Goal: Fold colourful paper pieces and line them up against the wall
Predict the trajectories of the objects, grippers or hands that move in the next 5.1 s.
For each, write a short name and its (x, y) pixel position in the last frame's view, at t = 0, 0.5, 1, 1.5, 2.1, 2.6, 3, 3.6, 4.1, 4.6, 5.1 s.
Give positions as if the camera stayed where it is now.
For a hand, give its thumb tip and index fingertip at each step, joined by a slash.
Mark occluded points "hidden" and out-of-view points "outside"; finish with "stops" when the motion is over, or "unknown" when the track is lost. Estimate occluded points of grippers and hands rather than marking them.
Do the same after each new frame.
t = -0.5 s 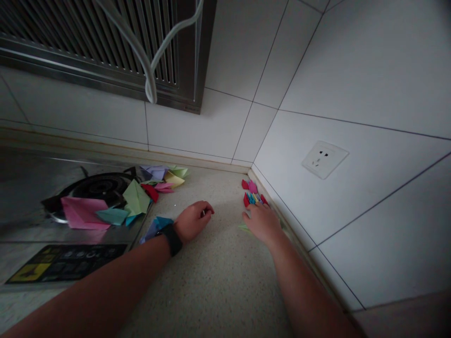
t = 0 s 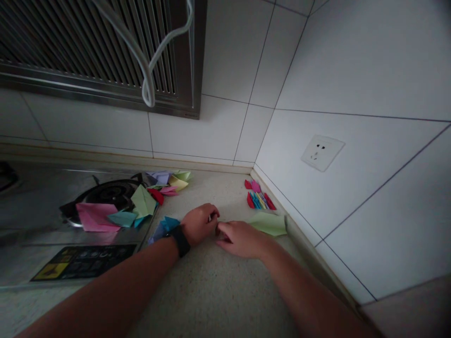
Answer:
small blue folded paper: (171, 223) (171, 223) (171, 223) (171, 223) (171, 223) (171, 223) (171, 223) (171, 223) (171, 223) (171, 223) (180, 229)
left hand: (215, 217)/(219, 218) (216, 228)/(218, 224) (216, 229)/(215, 227) (212, 238)/(216, 225) unknown
right hand: (220, 243)/(220, 236) (221, 232)/(219, 229) (221, 232)/(221, 224) (220, 238)/(221, 219) (219, 241)/(220, 222) (237, 235)/(241, 228) (237, 236)/(242, 228) (236, 236)/(239, 227) (226, 252)/(218, 244) (215, 247)/(207, 236) (213, 232)/(205, 220)

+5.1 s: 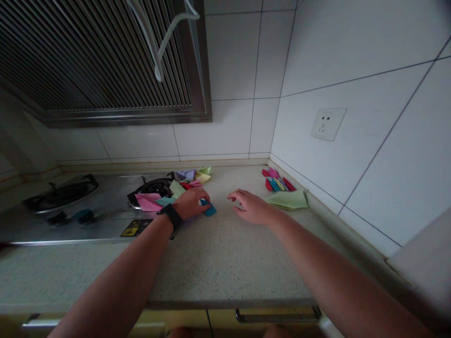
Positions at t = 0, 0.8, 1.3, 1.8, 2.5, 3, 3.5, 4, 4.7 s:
small blue folded paper: (209, 208) (224, 205) (228, 210) (228, 210) (230, 209) (231, 207) (232, 204) (231, 209) (229, 210)
left hand: (211, 206)/(210, 203) (225, 205)/(224, 200) (226, 208)/(224, 207) (225, 208)/(223, 210) (223, 206)/(223, 209) (226, 208)/(224, 214) (224, 204)/(222, 210) (226, 211)/(225, 214) (229, 214)/(225, 219)
right hand: (235, 207)/(228, 198) (230, 209)/(228, 211) (227, 209)/(228, 212) (226, 210)/(228, 212) (227, 209)/(229, 211) (230, 205)/(230, 207) (231, 203)/(232, 204) (231, 208)/(233, 209) (228, 205)/(230, 206)

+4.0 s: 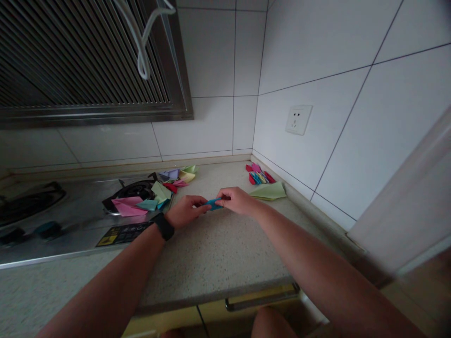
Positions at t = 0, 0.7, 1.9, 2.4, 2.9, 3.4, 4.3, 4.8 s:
small blue folded paper: (214, 204) (213, 205) (213, 201) (215, 189) (209, 193) (207, 196) (208, 202) (210, 194)
left hand: (211, 206)/(210, 210) (213, 209)/(210, 215) (210, 205)/(211, 206) (203, 190)/(212, 200) (202, 191)/(207, 199) (203, 192)/(201, 197) (205, 195)/(205, 198) unknown
right hand: (216, 204)/(217, 204) (212, 201)/(215, 202) (214, 200)/(217, 200) (220, 194)/(219, 193) (216, 203)/(211, 201) (213, 199)/(212, 188) (214, 206)/(217, 208) (216, 200)/(217, 199)

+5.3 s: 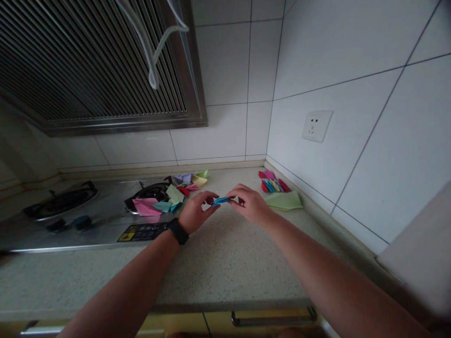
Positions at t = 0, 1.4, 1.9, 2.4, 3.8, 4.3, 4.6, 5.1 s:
small blue folded paper: (221, 201) (228, 202) (230, 201) (231, 202) hidden hidden hidden (232, 214)
left hand: (219, 206)/(218, 198) (219, 208)/(223, 206) stops
right hand: (231, 202)/(226, 198) (233, 201)/(230, 201) (234, 203)/(231, 202) (234, 204)/(232, 203) (208, 228)/(198, 206) (195, 244)/(188, 212) (197, 241)/(191, 209) (236, 208)/(236, 211)

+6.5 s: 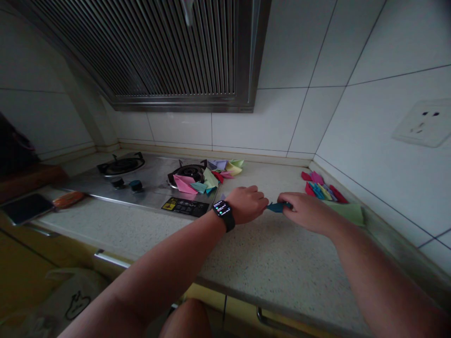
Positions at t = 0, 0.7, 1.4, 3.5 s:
small blue folded paper: (276, 207) (294, 188) (320, 162) (313, 168)
left hand: (267, 208)/(262, 207) (266, 195)/(265, 197) (297, 171)/(295, 175) (260, 205)/(257, 201)
right hand: (286, 208)/(282, 210) (275, 196)/(272, 193) (310, 181)/(305, 184) (257, 234)/(248, 203)

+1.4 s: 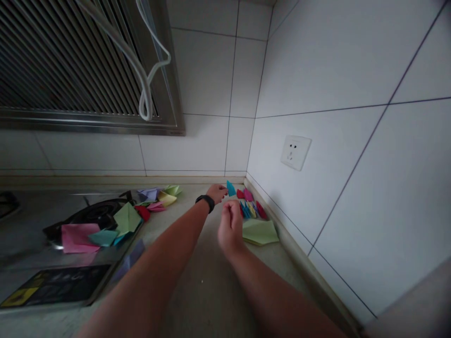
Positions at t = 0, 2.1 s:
small blue folded paper: (230, 189) (223, 196)
left hand: (229, 191)/(228, 195) (191, 238)/(190, 232)
right hand: (226, 208)/(223, 211) (153, 306)/(151, 256)

